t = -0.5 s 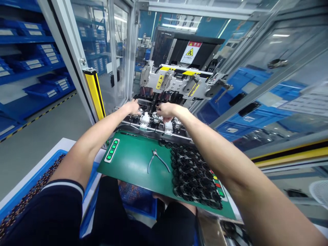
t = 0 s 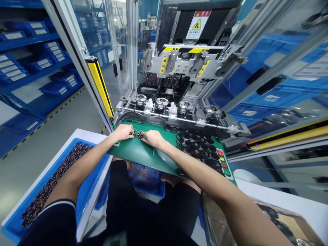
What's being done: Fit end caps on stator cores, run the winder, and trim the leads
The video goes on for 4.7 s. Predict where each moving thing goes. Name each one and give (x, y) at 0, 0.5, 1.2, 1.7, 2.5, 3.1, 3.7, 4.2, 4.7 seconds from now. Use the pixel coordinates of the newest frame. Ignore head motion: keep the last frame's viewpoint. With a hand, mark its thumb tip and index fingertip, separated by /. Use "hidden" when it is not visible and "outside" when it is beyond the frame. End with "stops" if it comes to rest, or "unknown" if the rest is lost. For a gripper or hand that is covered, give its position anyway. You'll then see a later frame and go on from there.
copper-wound stator: (185, 105) (185, 105) (186, 103) (182, 97) (131, 137) stops
copper-wound stator: (213, 109) (214, 107) (214, 106) (213, 176) (145, 139) stops
black-capped stator core: hidden hidden hidden hidden hidden (190, 166) (143, 156) stops
black-capped stator core: hidden hidden hidden hidden hidden (202, 174) (159, 165) (158, 161) (160, 161)
left hand: (135, 137)/(132, 134) (181, 108)/(182, 103) (190, 107)/(182, 108) (188, 105)/(180, 107) (142, 150)/(142, 144) (190, 173)/(187, 169) (145, 159)/(142, 149) (141, 160)/(139, 152) (142, 159)/(141, 149)
right hand: (142, 143)/(143, 137) (210, 109)/(214, 104) (208, 106)/(224, 112) (216, 183)/(211, 191) (169, 167)/(167, 164) (197, 173)/(199, 173) (152, 167)/(155, 157) (153, 163)/(155, 157) (156, 164)/(157, 156)

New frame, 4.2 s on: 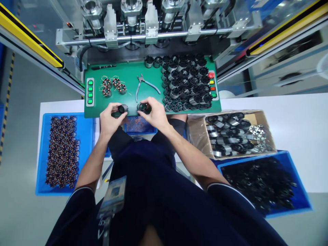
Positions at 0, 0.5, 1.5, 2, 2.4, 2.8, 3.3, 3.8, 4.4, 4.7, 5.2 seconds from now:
black-capped stator core: (122, 109) (122, 108) outside (91, 4) (97, 11) (91, 0) stops
black-capped stator core: (143, 107) (145, 107) outside outside (131, 10) outside outside outside outside outside hidden
black-capped stator core: hidden hidden hidden hidden hidden hidden (163, 105) (168, 97) (165, 98) (165, 99) (147, 109)
black-capped stator core: hidden hidden hidden hidden hidden hidden hidden (186, 96) (182, 122) (174, 116) (168, 117)
left hand: (125, 113)/(121, 106) (126, 111)/(122, 101) (98, 6)/outside (95, 12)/outside (100, 37)/(99, 6) (128, 71)/(122, 47) (169, 112)/(164, 95) (173, 103)/(171, 87) (172, 100)/(161, 101) (173, 100)/(162, 103) (153, 112)/(142, 113)
right hand: (139, 112)/(140, 105) (142, 111)/(141, 103) outside (130, 17)/outside (131, 37)/(127, 3) (155, 32)/outside (197, 103)/(195, 96) (179, 97)/(181, 93) (180, 127)/(182, 127) (173, 120)/(174, 120) (164, 125)/(166, 124)

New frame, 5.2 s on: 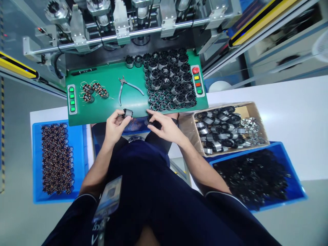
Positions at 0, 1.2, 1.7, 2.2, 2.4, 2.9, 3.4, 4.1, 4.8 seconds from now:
black-capped stator core: (128, 113) (101, 112) (106, 115) (122, 7) outside outside outside outside outside
black-capped stator core: (151, 120) (126, 109) (129, 111) outside outside outside outside outside hidden
left hand: (132, 117)/(125, 117) (106, 116)/(101, 107) (111, 117)/(107, 111) (131, 29)/outside outside (143, 9)/outside (144, 5)/outside (78, 2)/outside (76, 10)/outside
right hand: (147, 128)/(150, 126) (121, 116)/(123, 102) (123, 116)/(125, 109) outside outside outside outside (184, 13)/outside outside

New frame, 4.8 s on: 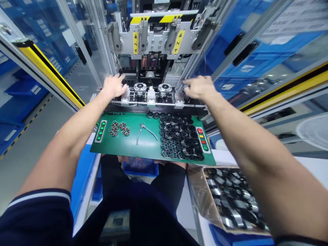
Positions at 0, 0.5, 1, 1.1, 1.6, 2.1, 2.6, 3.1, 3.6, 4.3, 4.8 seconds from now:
copper-wound stator: (114, 132) (114, 132) (114, 132) (112, 134) (120, 172) (144, 199) (150, 188) (149, 190) (143, 194) (139, 196) (135, 192)
left hand: (129, 87)/(128, 80) (134, 96)/(129, 80) (117, 136)/(114, 134) (117, 135)/(113, 134) (129, 176)/(114, 165) (147, 206)/(147, 196) (140, 190)/(138, 193) (139, 185)/(140, 188) (138, 187)/(139, 190) (143, 203)/(143, 187) (142, 193)/(139, 187)
right hand: (183, 90)/(183, 86) (185, 91)/(189, 76) (214, 129)/(217, 122) (206, 142)/(214, 138) (210, 158)/(204, 152) (142, 204)/(144, 184) (150, 188)/(153, 172) (149, 191)/(151, 171) (143, 201)/(147, 176) (139, 203)/(142, 176) (155, 187)/(158, 185)

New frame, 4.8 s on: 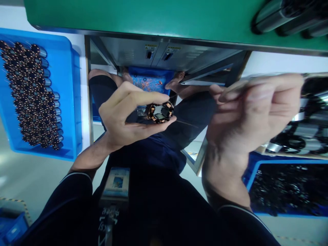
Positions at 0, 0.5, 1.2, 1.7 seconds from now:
copper-wound stator: (160, 112) (162, 106) (169, 111) (169, 121)
left hand: (177, 113)/(173, 101) (181, 111)/(165, 91) (184, 114)/(179, 97) (177, 121)/(181, 115)
right hand: (244, 96)/(236, 94) (180, 116)/(181, 106) (172, 117)/(174, 104) (177, 117)/(176, 114)

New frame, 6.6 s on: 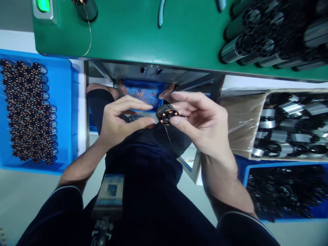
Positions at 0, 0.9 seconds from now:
copper-wound stator: (166, 114) (164, 130)
left hand: (154, 118)/(150, 113) (159, 126)/(155, 128)
right hand: (163, 122)/(169, 97) (161, 138)/(165, 104)

